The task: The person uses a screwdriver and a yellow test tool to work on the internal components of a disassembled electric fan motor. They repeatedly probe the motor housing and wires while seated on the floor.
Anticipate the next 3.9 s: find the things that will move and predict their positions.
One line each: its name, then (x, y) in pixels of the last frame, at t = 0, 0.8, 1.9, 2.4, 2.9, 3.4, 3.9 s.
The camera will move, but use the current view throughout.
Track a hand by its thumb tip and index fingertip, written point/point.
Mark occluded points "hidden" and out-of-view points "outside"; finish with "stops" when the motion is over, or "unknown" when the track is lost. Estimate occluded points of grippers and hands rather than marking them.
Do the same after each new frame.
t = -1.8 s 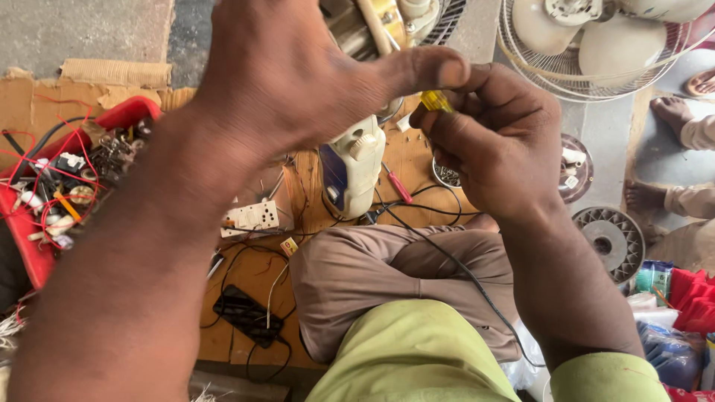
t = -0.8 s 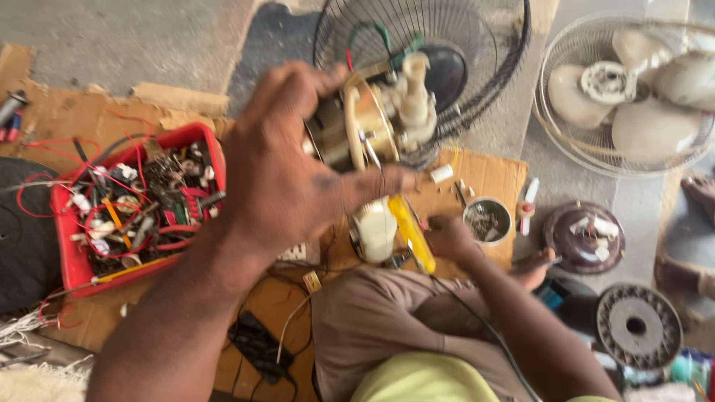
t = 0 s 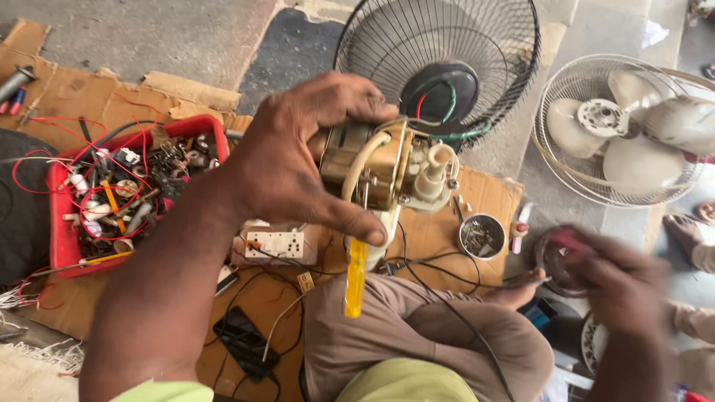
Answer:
fan motor on white and blue stand: (374, 162) (392, 176) (401, 170) (407, 180) (411, 175) (408, 165) (411, 165)
yellow tester screwdriver: (356, 262) (365, 268) (374, 262) (381, 255) (382, 251) (377, 239) (376, 243)
long red-handled screwdriver: (564, 242) (512, 233) (527, 227) (537, 235) (539, 241) (531, 224) (543, 220)
left hand: (376, 237)/(388, 120) (386, 246)/(410, 128) (403, 241)/(422, 121) (406, 243)/(432, 128) (407, 236)/(434, 126) (409, 228)/(428, 115) (410, 234)/(431, 115)
right hand: (570, 260)/(560, 237) (531, 264)/(550, 234) (542, 271)/(535, 228) (575, 249)/(567, 238) (550, 237)/(559, 250) (546, 265)/(548, 223) (562, 239)/(570, 191)

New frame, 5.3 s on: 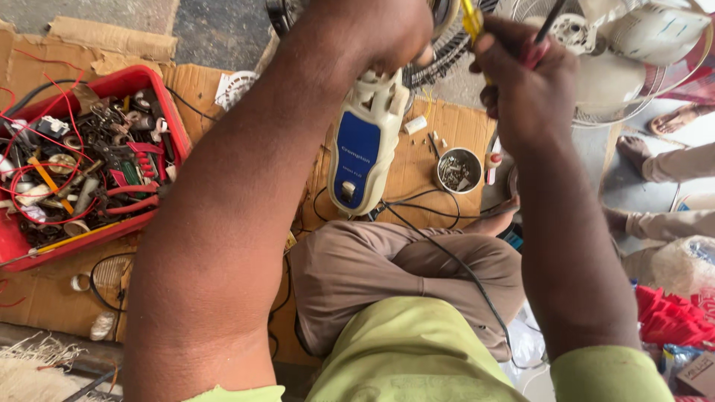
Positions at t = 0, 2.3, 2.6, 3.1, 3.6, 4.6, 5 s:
fan motor on white and blue stand: (397, 28) hidden (389, 47) (380, 49) (379, 52) (358, 66) (363, 73)
yellow tester screwdriver: (471, 20) (419, 135) (415, 147) (410, 135) (414, 141) (387, 185) (393, 189)
long red-handled screwdriver: (544, 36) (500, 167) (512, 157) (516, 136) (510, 134) (486, 120) (491, 127)
right hand: (484, 40)/(484, 27) (410, 167)/(429, 114) (418, 194)/(431, 134) (428, 181)/(430, 133) (437, 176)/(425, 132) (515, 148)/(525, 116) (512, 147)/(538, 106)

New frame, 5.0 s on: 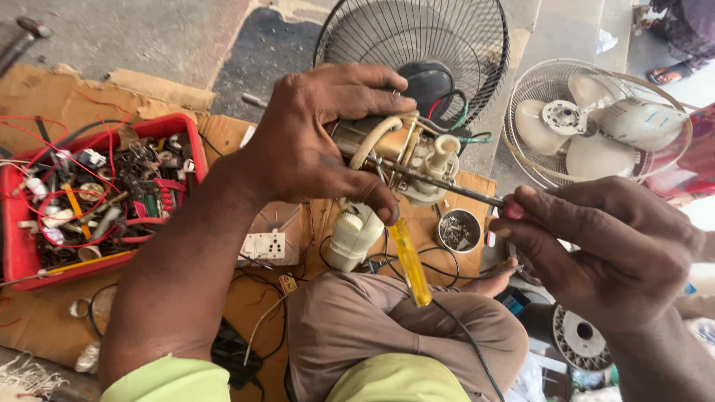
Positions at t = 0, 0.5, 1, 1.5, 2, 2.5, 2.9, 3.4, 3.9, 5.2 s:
fan motor on white and blue stand: (385, 151) (383, 143) (380, 154) (387, 141) (394, 138) (400, 139) (407, 134) (403, 133) (406, 139) (388, 130)
yellow tester screwdriver: (404, 248) (416, 236) (430, 240) (439, 225) (441, 222) (452, 220) (420, 214) (405, 220) (395, 224) (366, 219)
long red-handled screwdriver: (492, 202) (488, 193) (485, 206) (479, 218) (482, 211) (543, 217) (494, 219) (469, 212) (449, 212) (506, 201)
left hand: (386, 221)/(404, 108) (388, 209)/(405, 105) (391, 209)/(407, 109) (398, 203)/(412, 98) (401, 204)/(417, 100) (408, 205)/(423, 99) (408, 208)/(423, 91) (416, 209)/(417, 83) (409, 224)/(422, 84) (373, 224)/(381, 89)
right hand: (510, 221)/(530, 189) (506, 235)/(517, 181) (518, 233)/(510, 192) (497, 263)/(493, 217) (510, 255)/(496, 226) (499, 247)/(499, 233) (439, 250)/(440, 232) (404, 248)/(406, 219) (394, 249)/(394, 224) (509, 253)/(522, 194)

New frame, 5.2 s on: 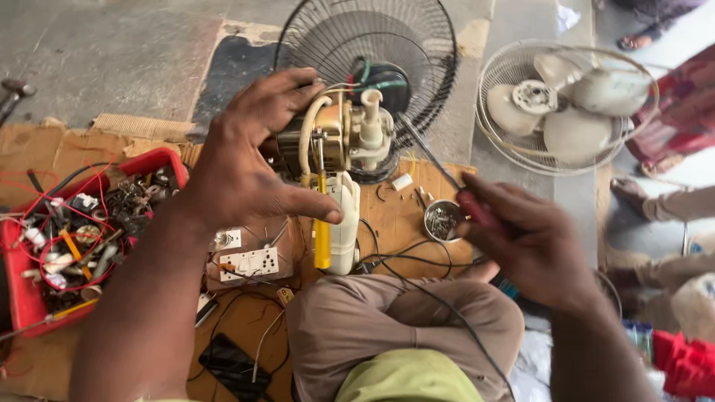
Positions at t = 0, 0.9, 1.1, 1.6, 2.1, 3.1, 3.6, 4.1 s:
fan motor on white and blue stand: (330, 136) (324, 154) (324, 155) (324, 156) (322, 156) (308, 154) (310, 160) (312, 152)
yellow tester screwdriver: (322, 218) (305, 237) (302, 238) (304, 240) (304, 239) (283, 231) (267, 233) hidden
long red-handled screwdriver: (456, 186) (427, 182) (441, 176) (435, 177) (445, 172) (427, 169) (437, 182) (483, 166)
left hand: (330, 222)/(318, 101) (316, 242)/(323, 123) (316, 242)/(324, 124) (320, 244)/(324, 122) (319, 243)/(320, 118) (310, 241)/(314, 114) (322, 214)/(305, 115) (352, 193)/(248, 54)
right hand: (466, 234)/(469, 178) (458, 200)/(457, 172) (464, 197)/(467, 165) (456, 194)/(464, 164) (465, 176)/(463, 155) (449, 191)/(454, 154) (460, 200)/(464, 182) (512, 177)/(514, 172)

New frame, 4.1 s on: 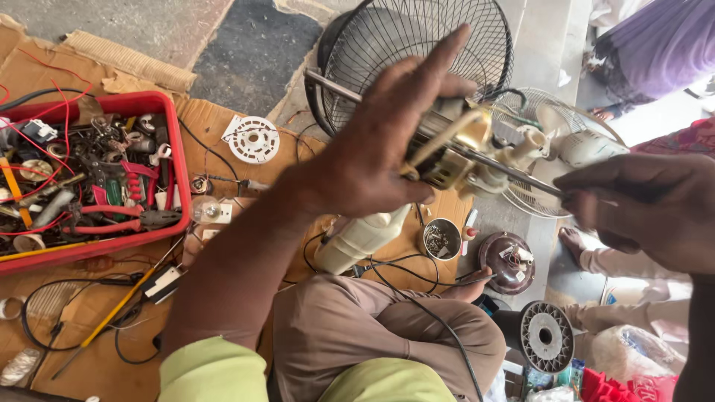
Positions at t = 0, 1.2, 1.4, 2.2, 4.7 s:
fan motor on white and blue stand: (452, 145) (489, 122) (486, 119) (488, 78) (472, 93)
long red-handled screwdriver: (553, 192) (615, 164) (583, 177) (571, 104) (539, 120)
left hand: (454, 194)/(458, 25) (503, 112)/(468, 29) (500, 113)/(467, 27) (474, 80)/(467, 20) (469, 106)/(459, 87)
right hand: (587, 208)/(579, 204) (652, 164)/(630, 168) (625, 197)/(605, 179) (513, 93)/(513, 81) (528, 94)/(527, 94)

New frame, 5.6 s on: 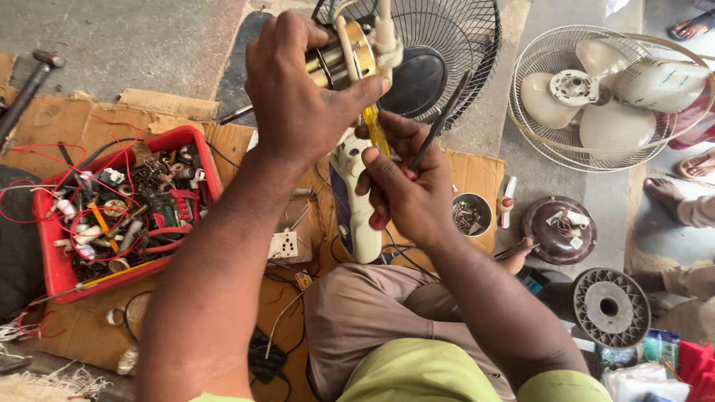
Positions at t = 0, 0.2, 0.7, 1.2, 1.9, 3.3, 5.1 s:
fan motor on white and blue stand: (352, 58) (360, 65) (366, 77) (361, 93) (358, 111) (362, 123) (411, 96)
yellow tester screwdriver: (375, 130) (379, 132) (385, 140) (378, 153) (408, 146) (407, 146) (408, 255)
long red-handled screwdriver: (425, 147) (439, 145) (430, 154) (433, 157) (473, 150) (485, 137) hidden
left hand: (383, 78)/(322, 45) (376, 77)/(324, 57) (348, 88)/(328, 70) (363, 85)/(310, 79) (381, 77)/(370, 67) (388, 69)/(373, 68) (448, 41)/(432, 56)
right hand: (376, 152)/(381, 121) (390, 156)/(393, 136) (377, 164)/(392, 129) (376, 187)/(386, 147) (416, 172)/(420, 147) (416, 164)/(421, 146) (547, 206)/(545, 187)

